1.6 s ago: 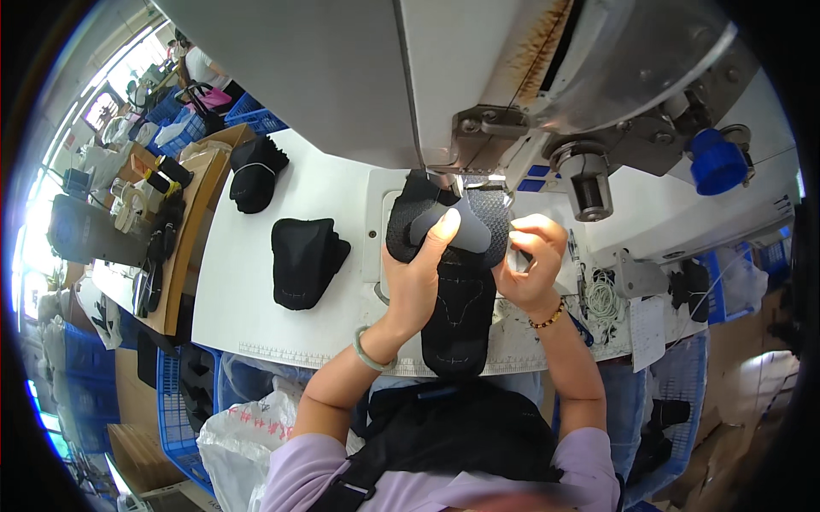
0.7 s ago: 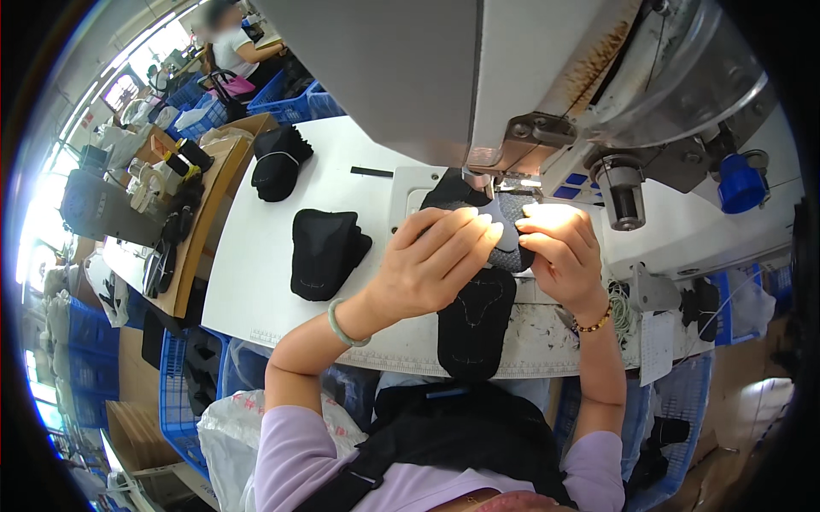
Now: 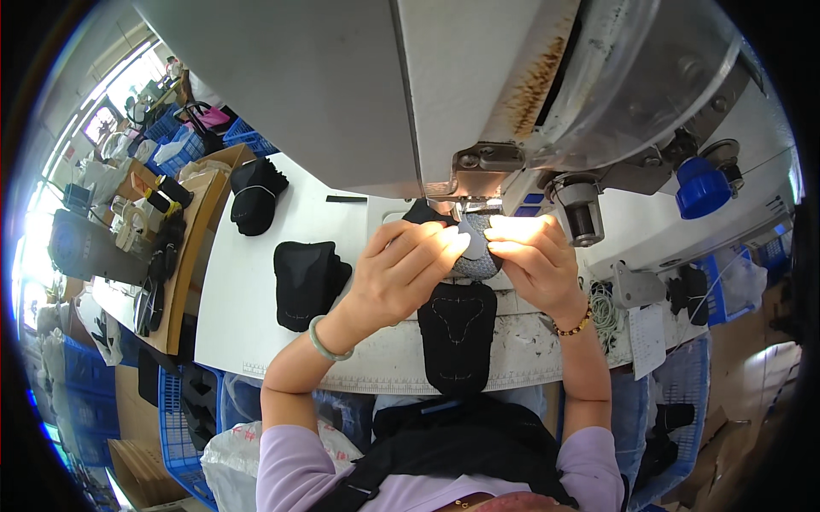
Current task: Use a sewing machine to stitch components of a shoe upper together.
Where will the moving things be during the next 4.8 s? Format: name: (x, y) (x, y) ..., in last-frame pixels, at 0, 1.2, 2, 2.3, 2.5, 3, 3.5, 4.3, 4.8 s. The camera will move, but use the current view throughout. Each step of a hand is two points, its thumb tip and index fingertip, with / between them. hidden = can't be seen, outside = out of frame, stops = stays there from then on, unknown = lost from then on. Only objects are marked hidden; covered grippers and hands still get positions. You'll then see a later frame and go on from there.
black mesh shoe tongue with sewn patch: (464, 241) (451, 226) (459, 224) (458, 226) (436, 234) (464, 254) (461, 247) (455, 239) (447, 231)
left hand: (439, 256)/(455, 240) (415, 228)/(431, 216) (425, 248)/(437, 227) (429, 248)/(436, 227) (423, 245)/(440, 218) (440, 269)/(460, 236) (429, 278)/(449, 244) (423, 246)/(446, 222) (419, 235)/(430, 212)
right hand: (502, 250)/(497, 248) (468, 255)/(461, 237) (475, 255)/(475, 242) (476, 253)/(478, 237) (478, 252)/(478, 237) (479, 257)/(485, 247) (482, 277)/(485, 275) (486, 257)/(481, 249) (472, 250)/(468, 232)

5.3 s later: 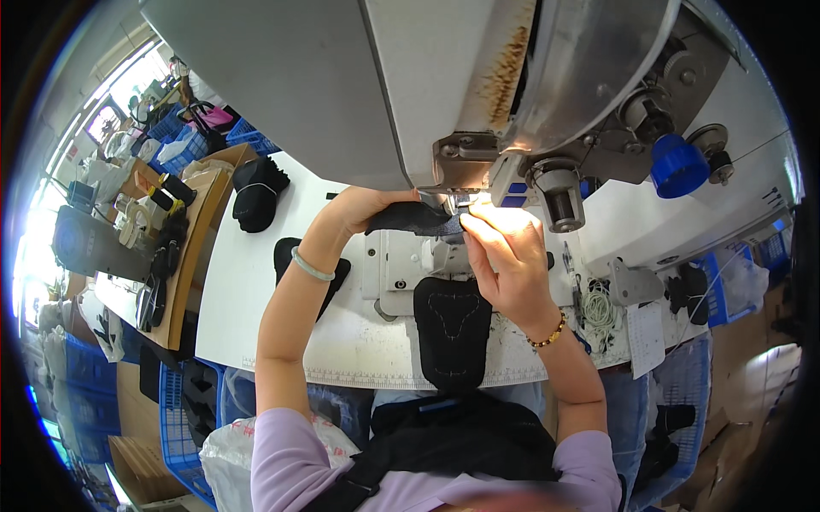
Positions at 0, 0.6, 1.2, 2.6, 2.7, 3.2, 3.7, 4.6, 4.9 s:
black mesh shoe tongue with sewn patch: (420, 219) (423, 232) (430, 233) (460, 254) (458, 254) (457, 247) (445, 240) (443, 234) (284, 228)
left hand: (423, 191)/(429, 185) (420, 202)/(438, 195) (417, 209)/(429, 210) (454, 247)/(457, 239) (456, 249)/(458, 243) (452, 231)/(446, 217) (430, 214)/(439, 204) (410, 197)/(417, 192) (270, 213)/(269, 208)
right hand: (466, 241)/(465, 221) (471, 242)/(471, 220) (472, 247)/(475, 232) (487, 260)/(492, 236) (488, 260)/(491, 235) (489, 255)/(488, 231) (496, 257)/(477, 232) (499, 242)/(494, 231) (522, 239)/(523, 230)

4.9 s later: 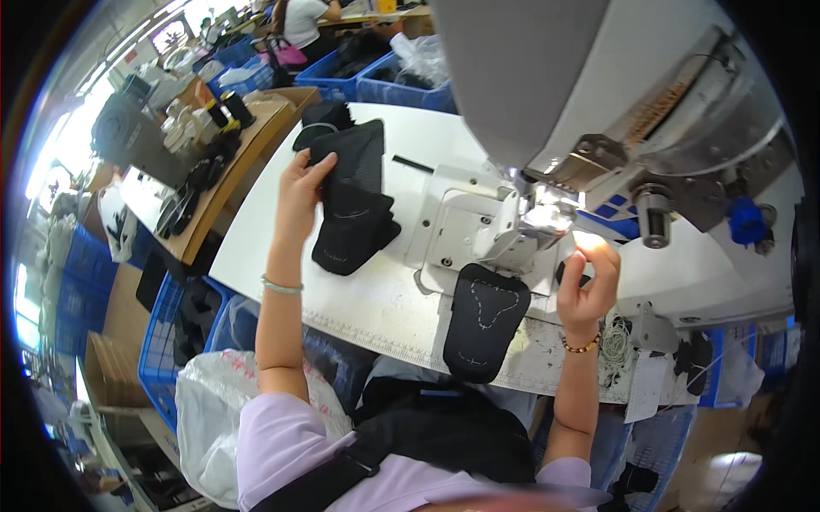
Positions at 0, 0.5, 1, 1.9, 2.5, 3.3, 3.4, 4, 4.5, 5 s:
black mesh shoe tongue with sewn patch: (351, 173) (351, 230) stops
black mesh shoe tongue: (484, 321) (484, 321) (484, 321) (484, 321) (484, 321) (492, 323) (492, 313) (501, 293) (494, 295) (491, 290)
black T-shaped patch: hidden hidden hidden (614, 301) (614, 301) (612, 293) (615, 303) (535, 305) (529, 287) (522, 272)
left hand: (337, 156)/(336, 151) (339, 185)/(323, 165) (413, 174)/(407, 165) (471, 142)/(477, 134) (452, 304)/(453, 264) (465, 298)/(459, 280) (467, 285)/(465, 277) (490, 284)/(498, 271) (493, 284)/(501, 274) unknown
right hand: (574, 253)/(579, 245) (571, 257)/(575, 248) (578, 244)/(582, 233) (596, 235)/(605, 225) (543, 288)/(557, 284) (570, 286)/(575, 289) (551, 302)/(562, 306) (519, 302)/(538, 299) (515, 281)/(529, 292) (510, 278)/(524, 289)

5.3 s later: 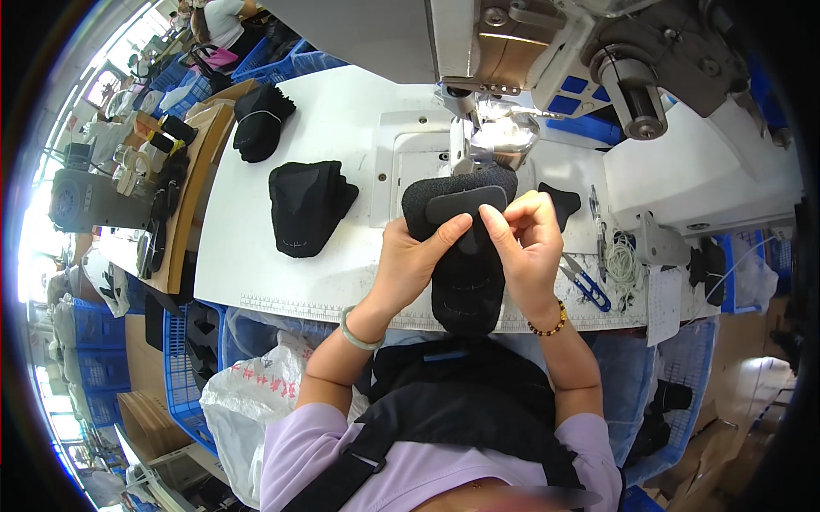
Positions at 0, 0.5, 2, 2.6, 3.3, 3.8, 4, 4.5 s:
black mesh shoe tongue: (463, 232) (452, 213) (460, 167) (465, 161) (471, 151) (474, 146) (471, 149) (467, 153)
black T-shaped patch: (468, 210) (433, 218) (435, 80) (443, 66) (439, 66) (445, 76) (442, 100) (441, 138)
left hand: (463, 219)/(470, 210) (442, 195)/(451, 187) (457, 126)/(466, 124) (455, 128)/(467, 121) (452, 127)/(461, 122) (463, 130)/(466, 125) (455, 144)/(455, 131) (439, 125)/(444, 117)
right hand: (488, 212)/(509, 218) (488, 233)/(474, 234) (499, 188)/(482, 153) (491, 187)/(480, 148) (532, 186)/(510, 158) (544, 163)/(535, 135) (544, 151)/(538, 127) (549, 149)/(556, 120)

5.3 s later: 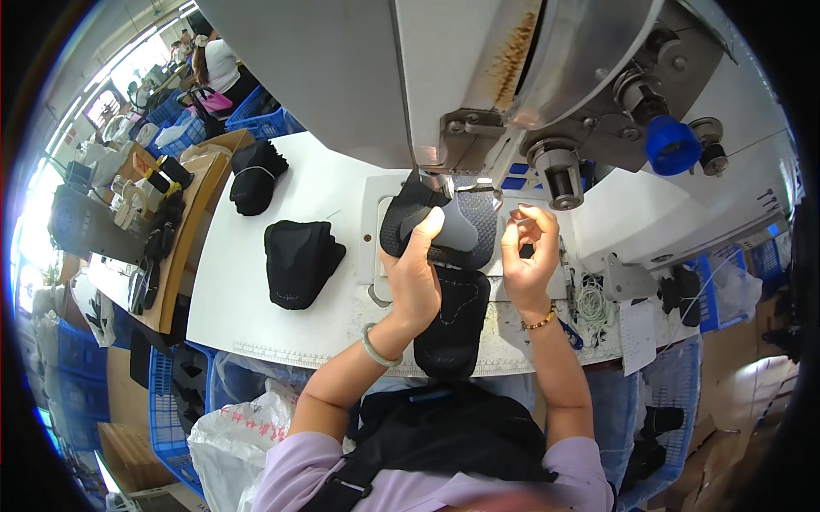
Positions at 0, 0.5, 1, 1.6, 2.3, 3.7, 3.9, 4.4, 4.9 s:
black mesh shoe tongue: (443, 223) (446, 223) (456, 220) (457, 219) (440, 211) (455, 208) (456, 210) (450, 233) (455, 232)
black T-shaped patch: (446, 228) (449, 225) (459, 222) (459, 221) (440, 203) hidden hidden (442, 240) (453, 233)
left hand: (429, 216)/(433, 208) (405, 250)/(422, 222) (434, 245)/(452, 227) (431, 231)/(449, 217) (417, 209)/(431, 195) (422, 231)/(435, 213) (427, 238)/(433, 218) (413, 245)/(438, 214) (422, 245)/(447, 211)
right hand: (509, 227)/(521, 207) (480, 253)/(480, 243) (491, 246)/(486, 236) (488, 239)/(482, 230) (463, 233)/(454, 216) (471, 233)/(474, 218) (470, 233)/(477, 216) (471, 247)/(480, 238) (470, 262)/(472, 248)

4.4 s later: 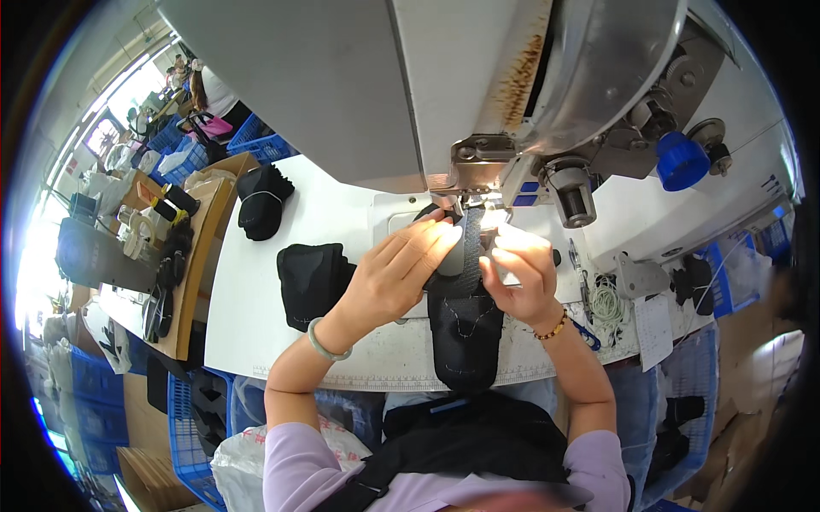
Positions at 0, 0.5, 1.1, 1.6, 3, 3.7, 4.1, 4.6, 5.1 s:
black mesh shoe tongue: (461, 250) (466, 248) (458, 241) (453, 229) (433, 242) (443, 248) (456, 256) (467, 253) (460, 245)
black T-shaped patch: (454, 257) (465, 249) (455, 235) (447, 220) (428, 215) (421, 227) (434, 243) (447, 245) (425, 217)
left hand: (425, 263)/(448, 232) (435, 263)/(457, 228) (432, 244)/(445, 216) (430, 230)/(438, 205) (424, 211)/(438, 200) (430, 230)/(439, 219) (446, 247)/(452, 235) (459, 249)/(463, 241) (446, 224)/(447, 207)
right hand: (482, 261)/(492, 253) (483, 276)/(484, 263) (484, 260)/(476, 245) (479, 248)/(474, 233) (467, 255)/(460, 241) (481, 266)/(468, 252) (491, 266)/(487, 246) (501, 257)/(506, 239) (506, 255)/(495, 239)

